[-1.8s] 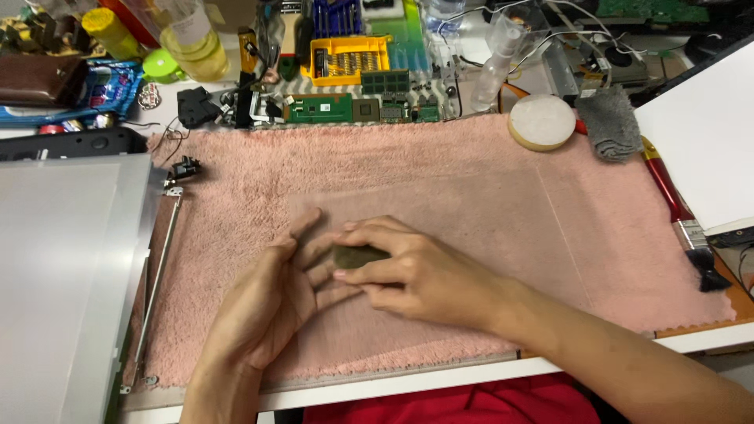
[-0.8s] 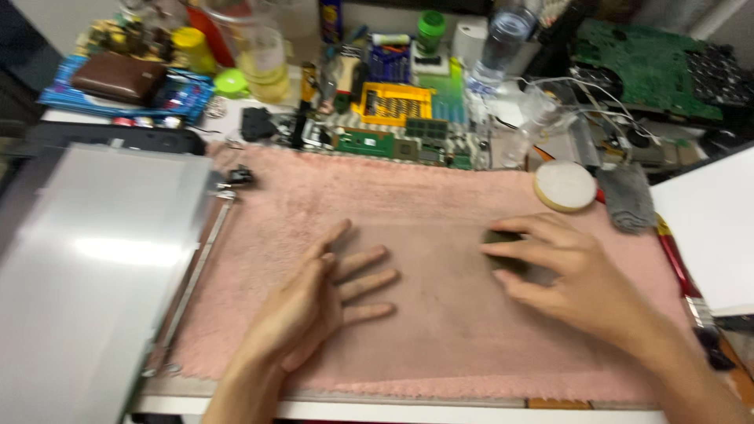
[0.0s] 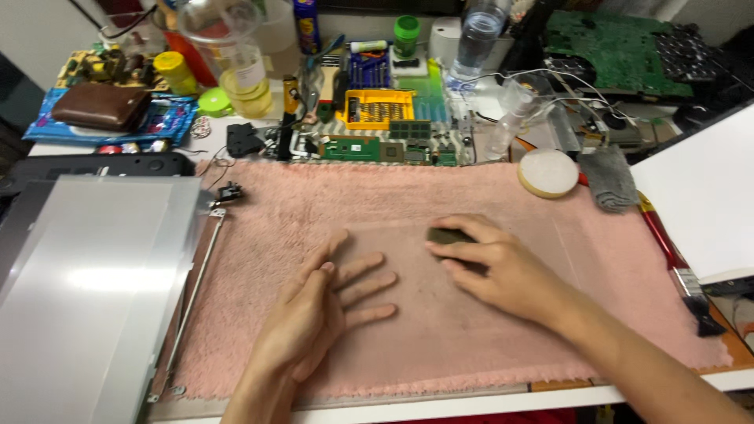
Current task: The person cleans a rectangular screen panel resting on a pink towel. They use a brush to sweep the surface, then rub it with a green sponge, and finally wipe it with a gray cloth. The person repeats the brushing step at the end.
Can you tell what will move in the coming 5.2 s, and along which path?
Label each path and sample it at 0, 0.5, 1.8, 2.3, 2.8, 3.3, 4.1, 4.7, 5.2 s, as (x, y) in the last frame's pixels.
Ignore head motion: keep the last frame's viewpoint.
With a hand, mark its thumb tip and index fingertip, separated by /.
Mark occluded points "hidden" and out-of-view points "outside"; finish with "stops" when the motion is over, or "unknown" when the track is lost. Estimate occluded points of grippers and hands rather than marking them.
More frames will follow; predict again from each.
translucent rectangular screen panel: (448, 300) (456, 296) (482, 284) (493, 274) (484, 277) (485, 253) (429, 272) (437, 291) (443, 298)
round dark green sponge: (450, 241) (547, 220) (467, 180) stops
left hand: (330, 263)/(350, 236) (323, 254)/(343, 225) (314, 252)/(344, 234) (315, 249)/(352, 236) (314, 244)/(336, 247) (286, 253)/(331, 236) (278, 248)/(306, 251) (300, 240)/(350, 244) (312, 245)/(350, 223)
right hand: (447, 265)/(426, 247) (534, 230)/(522, 206) (644, 251)/(609, 229) (638, 239)/(609, 226) (629, 241)/(603, 223) (654, 242)/(624, 219) (581, 245)/(563, 246) (586, 165)/(613, 155) (608, 158)/(625, 167)

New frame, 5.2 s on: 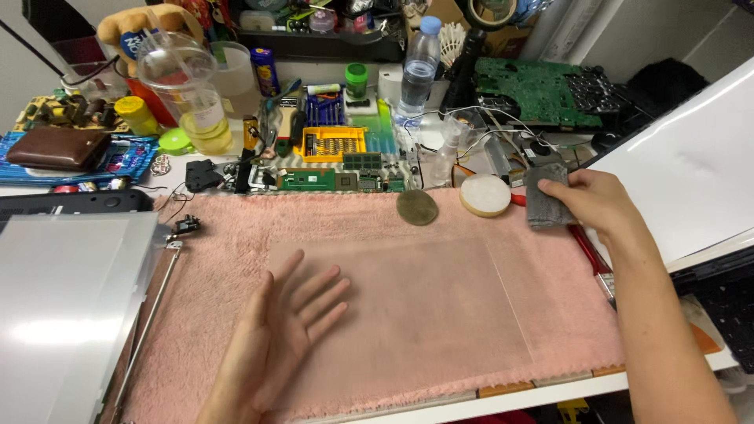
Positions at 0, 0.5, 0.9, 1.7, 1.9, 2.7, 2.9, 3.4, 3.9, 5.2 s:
translucent rectangular screen panel: (395, 318) (395, 315) (416, 311) (408, 311) (407, 316) (384, 315) (396, 313) (403, 301) (385, 304) (419, 300)
folded gray cloth: (547, 196) (354, 271) (286, 282) (489, 253) (470, 248) (402, 287) (492, 275) (292, 355) (444, 323) (546, 243)
left hand: (266, 274)/(305, 252) (271, 281)/(295, 255) (285, 280)/(304, 255) (280, 282)/(295, 249) (273, 281)/(305, 257) (283, 280)/(306, 256) (278, 280)/(304, 255) (259, 281)/(312, 262) (257, 280)/(304, 257) (251, 294)/(301, 293)
right hand: (539, 183)/(554, 191) (345, 245)/(355, 237) (276, 260)/(290, 240) (481, 232)/(498, 226) (459, 223)/(481, 221) (394, 264)/(406, 248) (483, 253)/(493, 253) (291, 320)/(305, 305) (433, 301)/(438, 294) (568, 266)/(548, 246)

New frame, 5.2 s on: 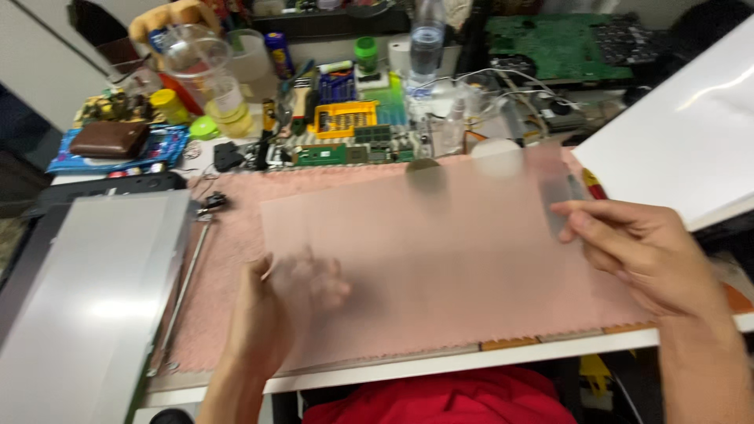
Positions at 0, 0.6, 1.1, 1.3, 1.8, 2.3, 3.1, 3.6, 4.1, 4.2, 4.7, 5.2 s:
translucent rectangular screen panel: (424, 259) (423, 272) (422, 271) (410, 273) (418, 263) (398, 267) (414, 268) (412, 266) (413, 267) (416, 271) (414, 269) (389, 266)
brush with red and gold handle: (595, 188) (595, 188) (595, 188) (595, 188) (595, 188) (595, 188) (595, 188) (595, 188) (595, 188) (595, 188) (595, 188) (617, 217)
small clear spray bottle: (454, 127) (454, 127) (454, 127) (454, 127) (461, 109) (379, 212) (487, 266) (506, 212) (532, 166) (510, 129) (464, 112) (464, 112)
left hand: (269, 255)/(314, 254) (230, 263)/(272, 213) (294, 252)/(297, 216) (295, 243)/(301, 208) (292, 239)/(302, 212) (302, 237)/(308, 208) (306, 236)/(310, 205) (294, 240)/(297, 210) (299, 239)/(300, 207) (300, 244)/(300, 211) (292, 252)/(292, 222) (286, 236)/(289, 214)
right hand: (578, 221)/(558, 203) (592, 262)/(574, 247) (552, 241)/(538, 227) (524, 199)/(521, 180) (456, 115)/(466, 77) (377, 215)/(363, 202) (480, 269)/(463, 255) (499, 216)/(486, 206) (521, 145)/(521, 116) (504, 117)/(505, 99) (479, 101)/(494, 72) (614, 218)/(619, 205)

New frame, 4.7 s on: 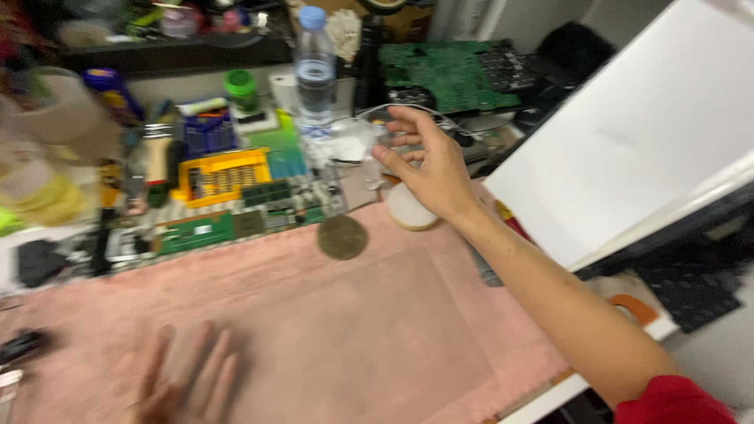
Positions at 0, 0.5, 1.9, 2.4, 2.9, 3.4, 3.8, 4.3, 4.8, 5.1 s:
translucent rectangular screen panel: (342, 347) (312, 359) (327, 381) (324, 381) (329, 361) (336, 367) (331, 363) (342, 353) (336, 356) (326, 365)
brush with red and gold handle: (511, 220) (534, 260) (207, 267) (215, 308) outside outside (532, 321) (383, 361) (293, 395) (488, 290)
left hand: (171, 383)/(165, 333) (153, 375)/(155, 332) (126, 376)/(185, 316) (117, 381)/(183, 316) (129, 376)/(183, 315) (177, 368)/(181, 319) (164, 377)/(163, 326) (136, 375)/(168, 324) (111, 382)/(169, 323) (111, 385)/(168, 326)
right hand: (382, 152)/(391, 117) (530, 256)/(530, 239) (168, 304)/(183, 309) (162, 347)/(176, 353) outside outside (495, 338)/(491, 330) (352, 395)/(346, 388) outside (450, 308)/(442, 310)

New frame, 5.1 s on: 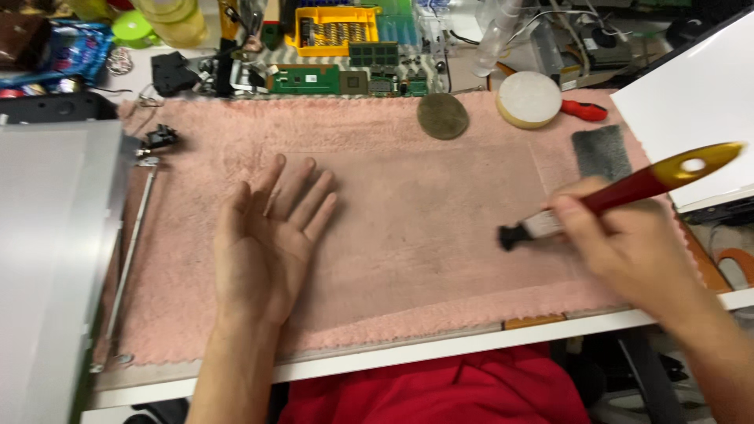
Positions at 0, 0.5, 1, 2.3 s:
brush with red and gold handle: (613, 197) (496, 186) (415, 189) (452, 144)
right hand: (561, 206)/(546, 210) (457, 205)/(446, 215) (381, 194)/(365, 209) (423, 158)/(408, 170)

